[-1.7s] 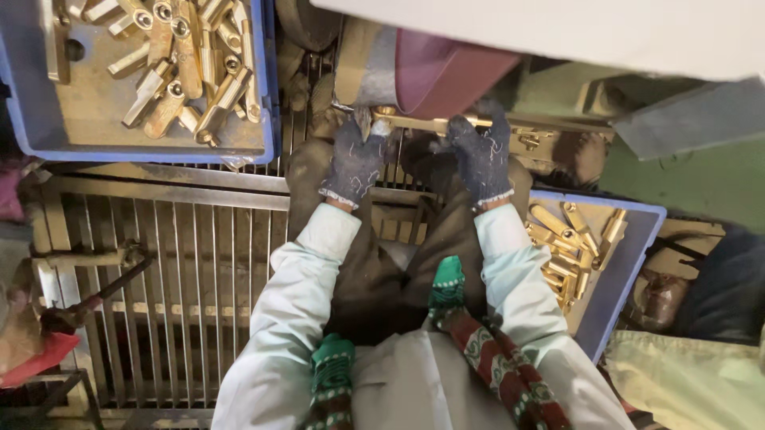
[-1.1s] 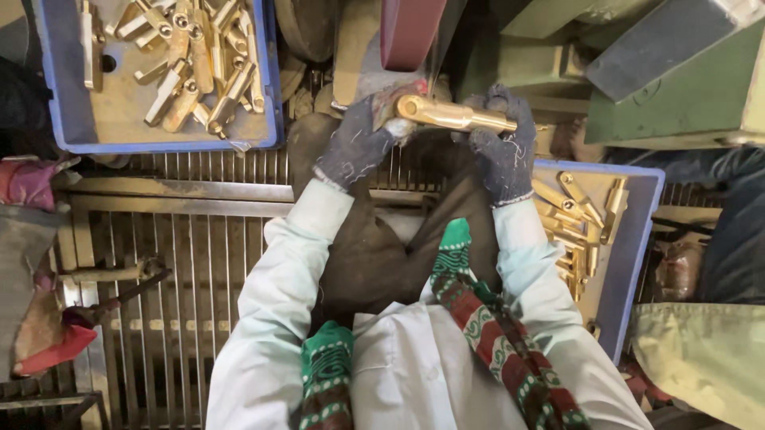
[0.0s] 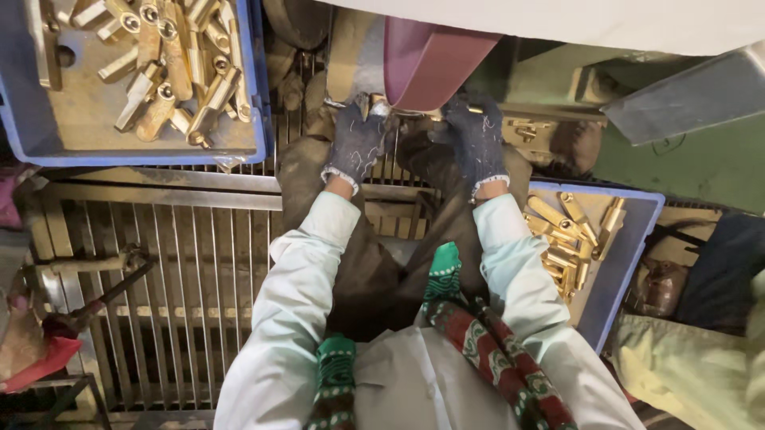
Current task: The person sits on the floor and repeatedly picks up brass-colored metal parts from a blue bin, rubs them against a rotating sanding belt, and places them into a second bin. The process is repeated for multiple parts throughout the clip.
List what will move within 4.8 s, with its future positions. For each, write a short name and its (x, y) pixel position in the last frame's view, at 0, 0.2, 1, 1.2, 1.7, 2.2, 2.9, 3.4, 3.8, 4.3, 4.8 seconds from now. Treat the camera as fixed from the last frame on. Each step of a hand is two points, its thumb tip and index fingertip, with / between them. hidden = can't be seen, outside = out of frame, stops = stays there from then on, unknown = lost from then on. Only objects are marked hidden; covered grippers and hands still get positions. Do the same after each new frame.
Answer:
brass handle part: (416, 111) (428, 113) (400, 160) (387, 133) (390, 139) (399, 137) (396, 125) (399, 132) (378, 151) (216, 99) (154, 58)
left hand: (384, 110)/(373, 115) (382, 121)/(363, 114) (379, 163)/(377, 120) (385, 126)/(383, 97) (378, 107)/(378, 104) (379, 123)/(375, 108) (391, 106)/(401, 94) (380, 111)/(391, 113) (324, 121)/(343, 112) (166, 87)/(200, 80) (381, 153)/(389, 111)
right hand: (449, 110)/(462, 94) (453, 118)/(469, 98) (408, 189)/(423, 145) (382, 179)/(386, 129) (379, 171)/(378, 159) (392, 169)/(386, 147) (381, 188)/(387, 146) (394, 171)/(381, 155) (397, 203)/(410, 166) (494, 222)/(502, 215) (516, 193)/(494, 177)

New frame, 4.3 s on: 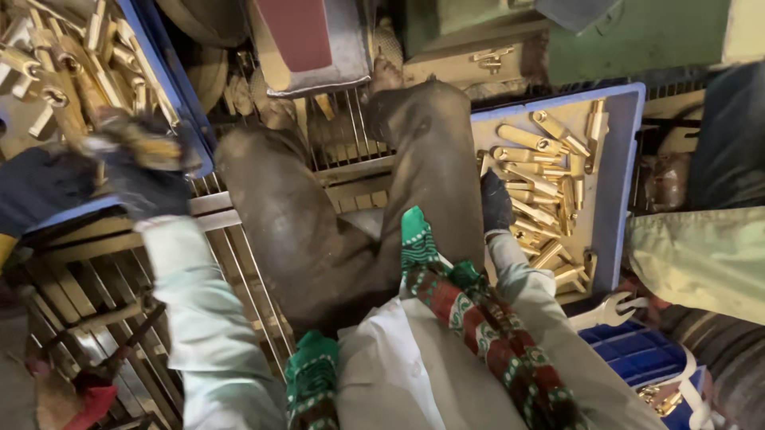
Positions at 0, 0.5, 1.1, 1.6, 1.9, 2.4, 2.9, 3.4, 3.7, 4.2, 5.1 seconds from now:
brass handle part: (141, 143) (31, 135) stops
brass handle part: hidden (457, 153) (326, 123) (333, 79) (346, 79) (295, 102) (296, 86) (293, 109) (279, 87) (308, 64) (342, 94)
left hand: (84, 148)/(121, 127) (306, 166)/(311, 114) (286, 154)/(278, 118) (295, 103)/(284, 100) (315, 92)/(306, 91) (260, 107)/(244, 68) (262, 50)/(251, 46) (251, 74)/(239, 69) (230, 76)/(223, 50) (262, 93)/(258, 67) (301, 103)/(301, 102)
right hand: (478, 183)/(485, 173) (471, 164)/(448, 151) (357, 122)/(360, 93) (352, 68)/(356, 50) (366, 63)/(369, 49) (326, 137)/(326, 104) (309, 120)/(312, 120) (305, 139)/(309, 122) (307, 130)/(311, 101) (341, 67)/(343, 35) (362, 83)/(373, 59)

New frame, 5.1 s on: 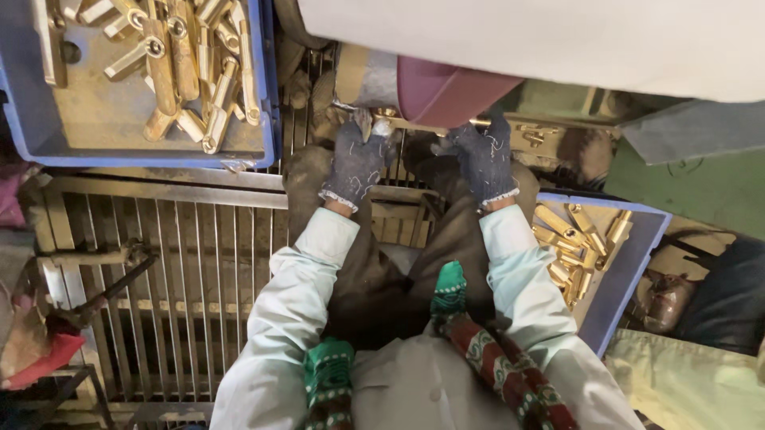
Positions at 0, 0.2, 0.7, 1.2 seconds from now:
brass handle part: (428, 124) (429, 114) (446, 110) (446, 109)
left hand: (388, 122)/(387, 121) (387, 115)/(389, 101) (403, 120)/(405, 86) (410, 104)/(404, 99)
right hand: (453, 120)/(465, 103) (454, 114)/(465, 94) (469, 126)/(483, 99) (476, 108)/(481, 96)

